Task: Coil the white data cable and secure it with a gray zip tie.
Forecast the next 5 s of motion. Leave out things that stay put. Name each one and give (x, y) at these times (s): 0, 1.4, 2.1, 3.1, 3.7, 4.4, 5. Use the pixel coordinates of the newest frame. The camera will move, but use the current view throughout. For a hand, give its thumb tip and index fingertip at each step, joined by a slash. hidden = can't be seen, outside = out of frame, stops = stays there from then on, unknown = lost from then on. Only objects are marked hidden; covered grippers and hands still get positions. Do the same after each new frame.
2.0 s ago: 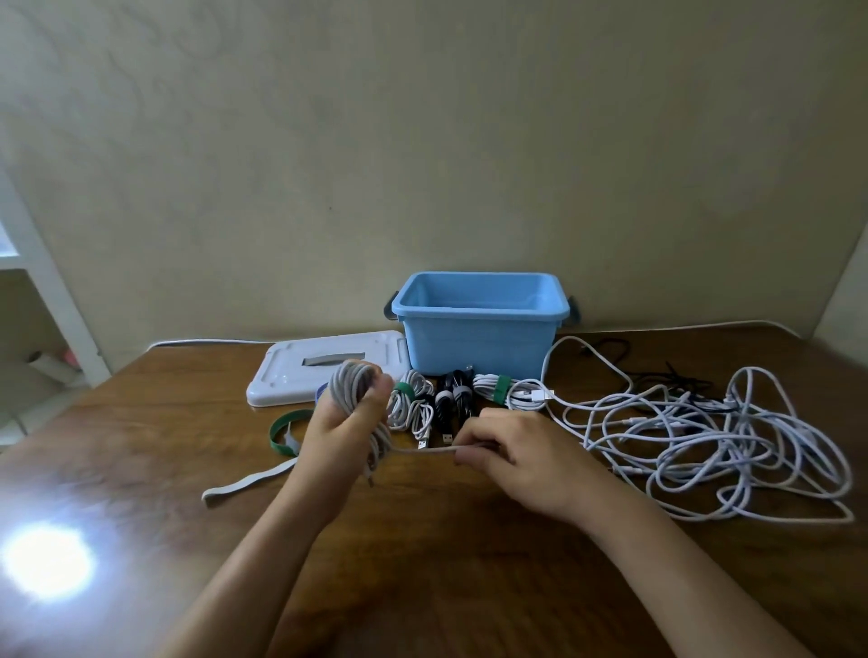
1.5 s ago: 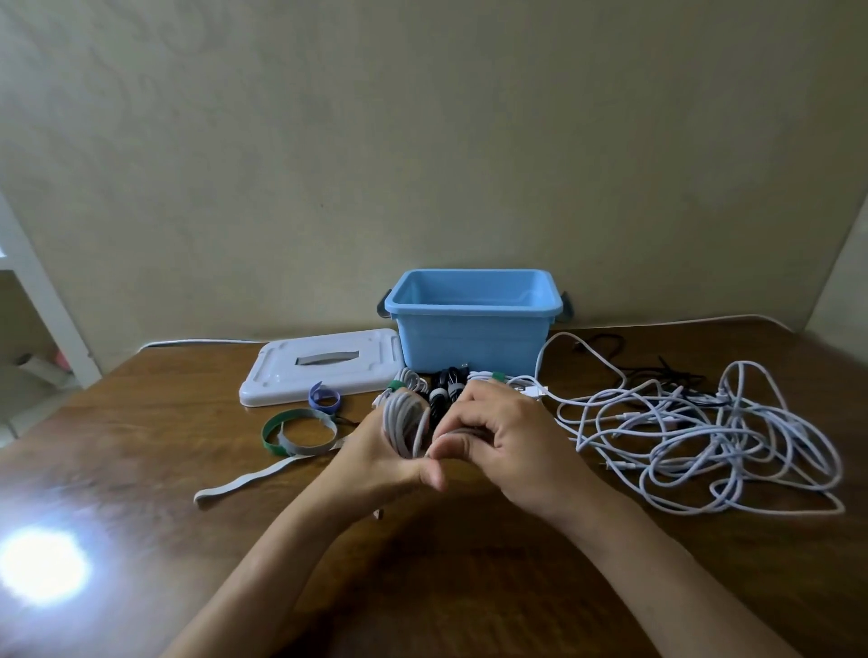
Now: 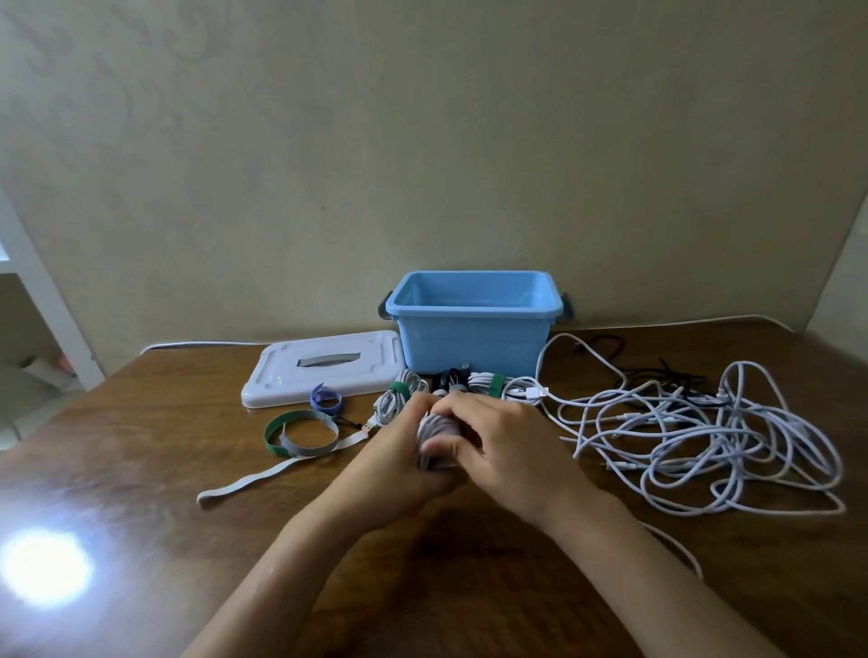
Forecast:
coiled white data cable: (437, 438) (213, 444) (243, 437) (464, 411) (462, 427) (446, 412) (484, 459)
gray cable tie: (311, 449) (267, 443) (316, 370) (437, 409) (448, 416) (448, 412) (467, 427)
left hand: (464, 466)/(453, 415) (234, 452)/(224, 463) (267, 444)/(264, 451) (474, 448)/(474, 450) (487, 456)/(475, 445) (440, 381)/(449, 423) (484, 433)/(486, 454)
right hand: (419, 436)/(431, 420) (294, 441)/(296, 434) (349, 385)/(341, 384) (446, 421)/(480, 406) (452, 428)/(487, 414) (461, 438)/(467, 419) (504, 435)/(477, 432)

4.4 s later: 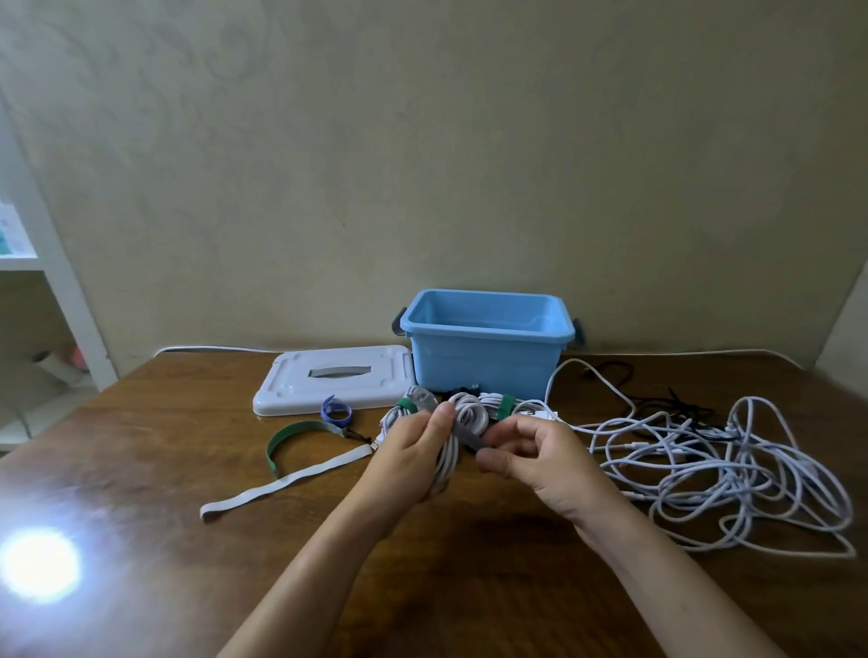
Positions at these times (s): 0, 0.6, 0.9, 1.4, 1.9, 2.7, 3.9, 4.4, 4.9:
coiled white data cable: (458, 431) (493, 480) (486, 485) (478, 488) (481, 495) (481, 491) (504, 490) (501, 495) (489, 486)
gray cable tie: (464, 433) (481, 449) (482, 455) (477, 459) (478, 466) (477, 477) (489, 469) (485, 486) (473, 472)
left hand: (454, 401)/(461, 442) (496, 455)/(496, 476) (491, 468)/(489, 486) (480, 468)/(479, 475) (483, 459)/(481, 472) (480, 456)/(485, 450) (495, 465)/(501, 454) (494, 462)/(483, 471) (478, 438)/(473, 447)
right hand: (472, 458)/(478, 440) (513, 457)/(488, 453) (489, 455)/(478, 436) (486, 463)/(484, 455) (482, 465)/(484, 417) (485, 473)/(484, 454) (489, 455)/(491, 446) (479, 465)/(481, 460) (476, 451)/(469, 461)

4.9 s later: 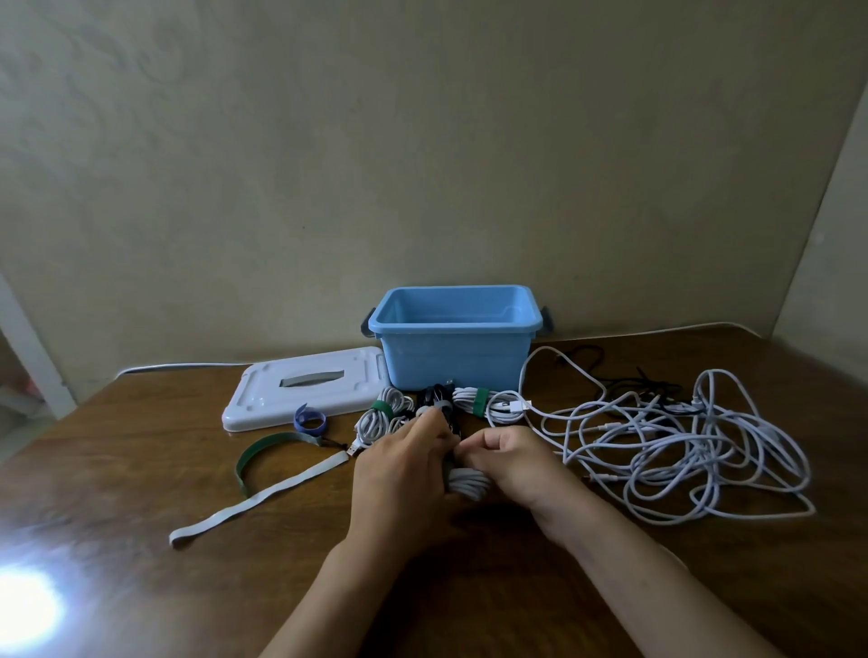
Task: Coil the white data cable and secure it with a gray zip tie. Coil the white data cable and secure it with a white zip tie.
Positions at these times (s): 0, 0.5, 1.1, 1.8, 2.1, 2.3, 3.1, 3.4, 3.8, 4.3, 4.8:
coiled white data cable: (465, 482) (453, 466) (462, 465) (474, 457) (455, 454) (455, 454) (451, 440) (452, 377) (418, 395) (427, 403) (427, 403)
gray cable tie: (449, 469) (450, 467) (450, 465) (463, 460) (464, 457) (463, 460) (459, 440) (460, 382) (422, 395) stops
long white data cable: hidden hidden hidden hidden hidden hidden hidden hidden hidden (598, 511) (612, 494)
left hand: (450, 435)/(447, 444) (435, 436)/(430, 443) (447, 445)/(454, 444) (461, 439)/(470, 440) (454, 451)/(460, 432) (458, 458)/(458, 445) (435, 425)/(453, 419) (404, 415)/(407, 394) (406, 429)/(416, 424) (454, 459)/(464, 437) (467, 475)/(480, 453)
right hand: (451, 448)/(444, 458) (426, 464)/(436, 469) (454, 441)/(451, 466) (468, 423)/(466, 458) (460, 421)/(456, 450) (456, 426)/(458, 454) (467, 410)/(456, 439) (473, 373)/(467, 388) (412, 405)/(434, 375) (570, 435)/(561, 412) (597, 424)/(591, 395)

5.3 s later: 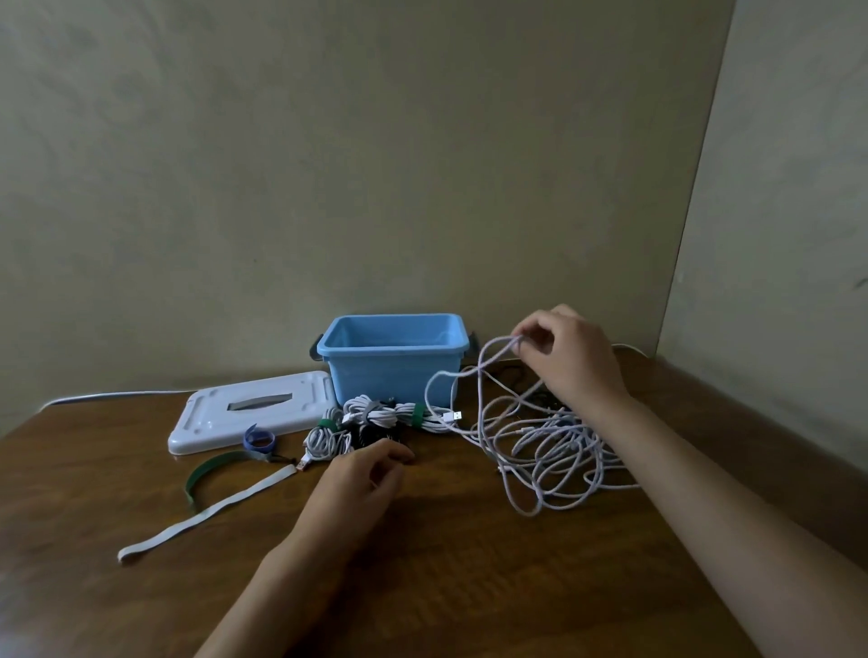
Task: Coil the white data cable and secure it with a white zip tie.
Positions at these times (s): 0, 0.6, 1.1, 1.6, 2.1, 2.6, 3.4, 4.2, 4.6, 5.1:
long white data cable: (499, 380) (449, 445) (440, 473) (402, 463) (409, 384) (440, 447) (437, 493) (427, 481) (398, 504) (354, 511)
tangle of white cables: (559, 448) (570, 456) (570, 456) (570, 456) (554, 430) (552, 446) stops
left hand: (404, 466)/(417, 450) (364, 422)/(377, 405) (423, 472)/(421, 480) (320, 410)/(343, 443) (370, 451)/(390, 439) (410, 442)/(358, 360) (395, 435)/(404, 420) (362, 406)/(366, 400) (323, 408)/(348, 403) (347, 442)/(360, 404)
right hand: (513, 340)/(515, 337) (467, 358)/(464, 372) (490, 389)/(486, 383) (513, 386)/(502, 409) (495, 334)/(485, 331) (415, 393)/(391, 388) (509, 376)/(513, 381) (413, 383)/(410, 382) (337, 427)/(359, 360) (335, 451)/(330, 458)

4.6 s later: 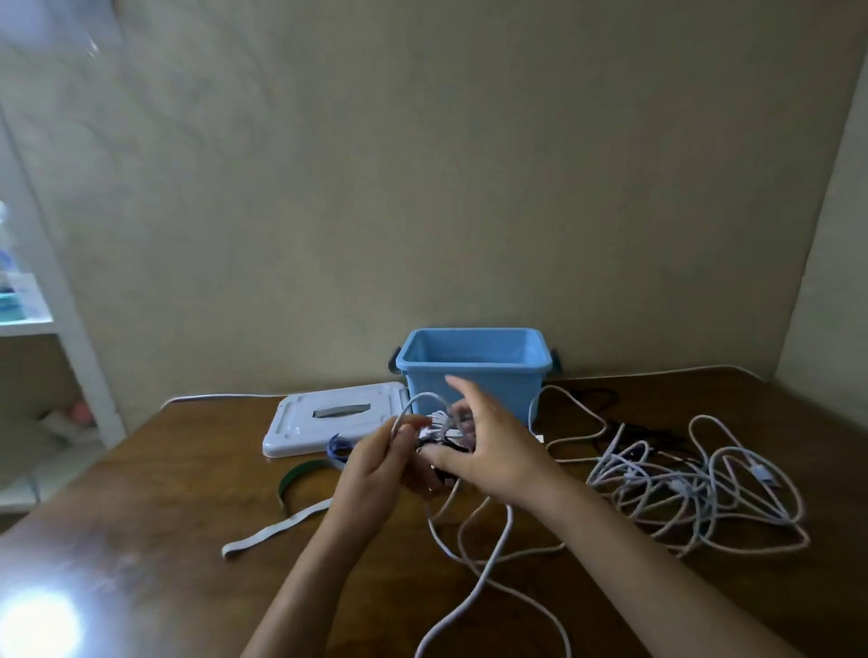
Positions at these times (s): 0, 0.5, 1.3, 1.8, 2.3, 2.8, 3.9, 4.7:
long white data cable: (481, 536) (435, 536) (453, 544) (459, 551) (454, 537) (452, 536) (421, 459) (396, 469)
left hand: (405, 427)/(429, 423) (430, 465)/(442, 425) (347, 399)/(350, 434) (399, 417)/(398, 447) (464, 495)/(417, 457) (421, 458)/(424, 467) (423, 440)/(429, 465) (374, 417)/(397, 427)
right hand: (419, 448)/(440, 380) (415, 471)/(409, 476) (467, 551)/(464, 525) (442, 501)/(444, 500) (453, 473)/(446, 476) (438, 470)/(441, 474) (434, 472)/(435, 486) (434, 482)/(444, 495)

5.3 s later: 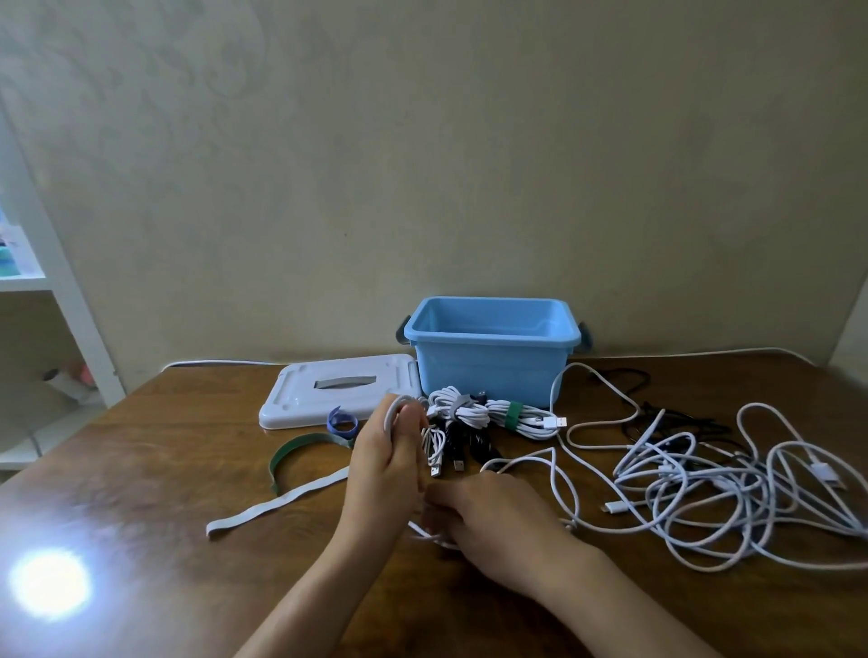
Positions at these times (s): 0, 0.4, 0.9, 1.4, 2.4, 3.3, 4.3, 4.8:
long white data cable: (404, 434) (386, 451) (426, 441) (433, 451) (439, 447) (377, 437) (407, 438) (427, 451)
left hand: (413, 396)/(425, 433) (387, 392)/(389, 414) (465, 455)/(423, 440) (454, 457)/(428, 442) (457, 432)/(468, 439) (355, 380)/(400, 434) (429, 425)/(417, 444) (498, 521)/(434, 459)
right hand: (421, 505)/(416, 506) (435, 496)/(444, 484) (453, 442)/(474, 476) (459, 445)/(449, 457) (452, 445)/(450, 461) (444, 472)/(488, 502) (451, 501)/(452, 499) (456, 482)/(462, 483)

